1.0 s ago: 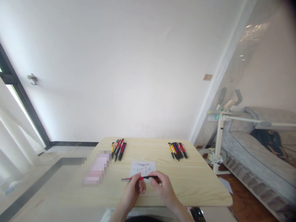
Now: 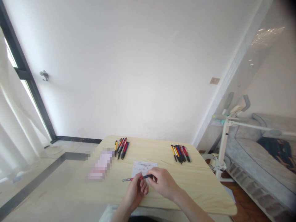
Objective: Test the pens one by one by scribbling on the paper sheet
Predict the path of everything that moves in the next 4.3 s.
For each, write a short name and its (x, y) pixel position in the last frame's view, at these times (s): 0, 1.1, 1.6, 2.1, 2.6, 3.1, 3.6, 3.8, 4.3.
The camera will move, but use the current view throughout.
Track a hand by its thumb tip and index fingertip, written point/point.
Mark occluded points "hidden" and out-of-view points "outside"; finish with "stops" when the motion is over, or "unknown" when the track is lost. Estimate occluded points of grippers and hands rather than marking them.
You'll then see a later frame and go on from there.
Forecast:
black pen grip section: (149, 176) (153, 175) (156, 174) (160, 171) (161, 164) (158, 168) (157, 170) stops
right hand: (150, 179)/(146, 178) (157, 176)/(154, 178) (159, 175)/(156, 177) (164, 172)/(159, 172) (164, 167)/(160, 166) (161, 173)/(160, 173) (159, 174)/(157, 174) stops

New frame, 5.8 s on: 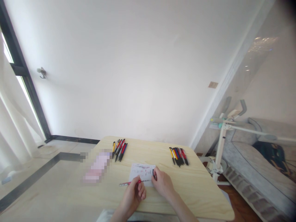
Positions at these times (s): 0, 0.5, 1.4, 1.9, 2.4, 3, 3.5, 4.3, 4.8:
right hand: (155, 177)/(154, 176) (153, 175)/(155, 175) (156, 175)/(157, 180) (152, 177)/(157, 182) (152, 181)/(158, 183) (151, 176)/(154, 180) stops

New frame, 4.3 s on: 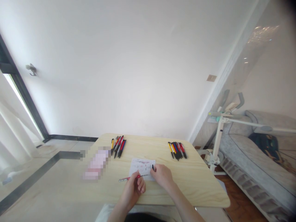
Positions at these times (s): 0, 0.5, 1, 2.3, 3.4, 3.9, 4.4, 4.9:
left hand: (139, 171)/(137, 184) (139, 171)/(138, 184) (139, 171)/(137, 185) (138, 171)/(137, 185) (138, 172)/(141, 178) (137, 172)/(142, 174) stops
right hand: (153, 169)/(155, 174) (152, 169)/(155, 174) (159, 163)/(159, 166) (147, 175)/(147, 178) (148, 175)/(149, 179) stops

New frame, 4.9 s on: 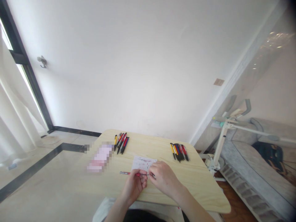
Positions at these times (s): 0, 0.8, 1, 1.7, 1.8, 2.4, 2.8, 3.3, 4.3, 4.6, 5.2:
left hand: (141, 170)/(145, 174) (141, 169)/(144, 173) (141, 169)/(143, 173) (141, 166)/(142, 176) (141, 166)/(140, 178) (140, 167)/(139, 177) stops
right hand: (151, 174)/(152, 178) (153, 174)/(154, 178) (153, 174)/(154, 178) (153, 173)/(154, 178) (153, 173)/(154, 178) (153, 172)/(154, 176) (152, 172)/(154, 176) (154, 172)/(156, 176) (160, 168)/(159, 171) (161, 166)/(158, 167) (158, 166)/(156, 166)

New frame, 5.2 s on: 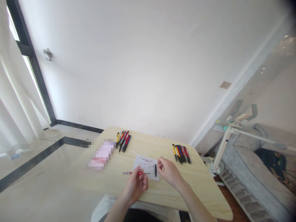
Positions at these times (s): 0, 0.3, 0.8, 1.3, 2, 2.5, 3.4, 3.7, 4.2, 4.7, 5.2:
red pen barrel with refill: (134, 173) (134, 173) (134, 173) (134, 174) (134, 173) (134, 173) (142, 176) (146, 178) (167, 175) (167, 179) (167, 180)
left hand: (142, 166)/(140, 178) (141, 166)/(140, 178) (141, 165)/(140, 178) (140, 166)/(140, 178) (140, 166)/(140, 178) (140, 166)/(140, 178) (144, 168)/(150, 178) (144, 169)/(150, 189) (115, 147)/(108, 143) stops
right hand: (161, 167)/(158, 166) (159, 167)/(156, 166) (155, 167)/(152, 167) (154, 167)/(151, 167) (154, 168)/(151, 167) (154, 164)/(153, 165) (149, 180)/(147, 178) (153, 175)/(150, 177) (172, 171)/(170, 172) (171, 173)/(170, 175) (171, 173)/(169, 176)

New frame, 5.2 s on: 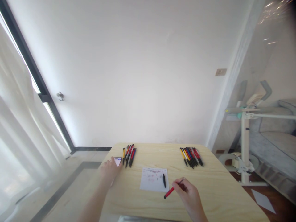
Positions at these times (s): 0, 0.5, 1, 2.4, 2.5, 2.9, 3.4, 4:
red pen barrel with refill: (171, 191) (168, 193) (165, 194) (167, 194) (166, 193) (158, 187) (149, 184) (149, 183)
left hand: (120, 163)/(114, 162) (121, 159)/(114, 154) (144, 179)/(145, 181) (136, 166)/(136, 170) (148, 180)/(145, 192) (155, 185)/(159, 199) (148, 178)/(149, 190) (149, 179)/(150, 192)
right hand: (174, 183)/(174, 186) (168, 187)/(169, 191) (167, 186)/(168, 190) (170, 183)/(171, 188) (169, 183)/(169, 187) (162, 187)/(161, 189) (159, 194)/(161, 185) (161, 194)/(162, 193)

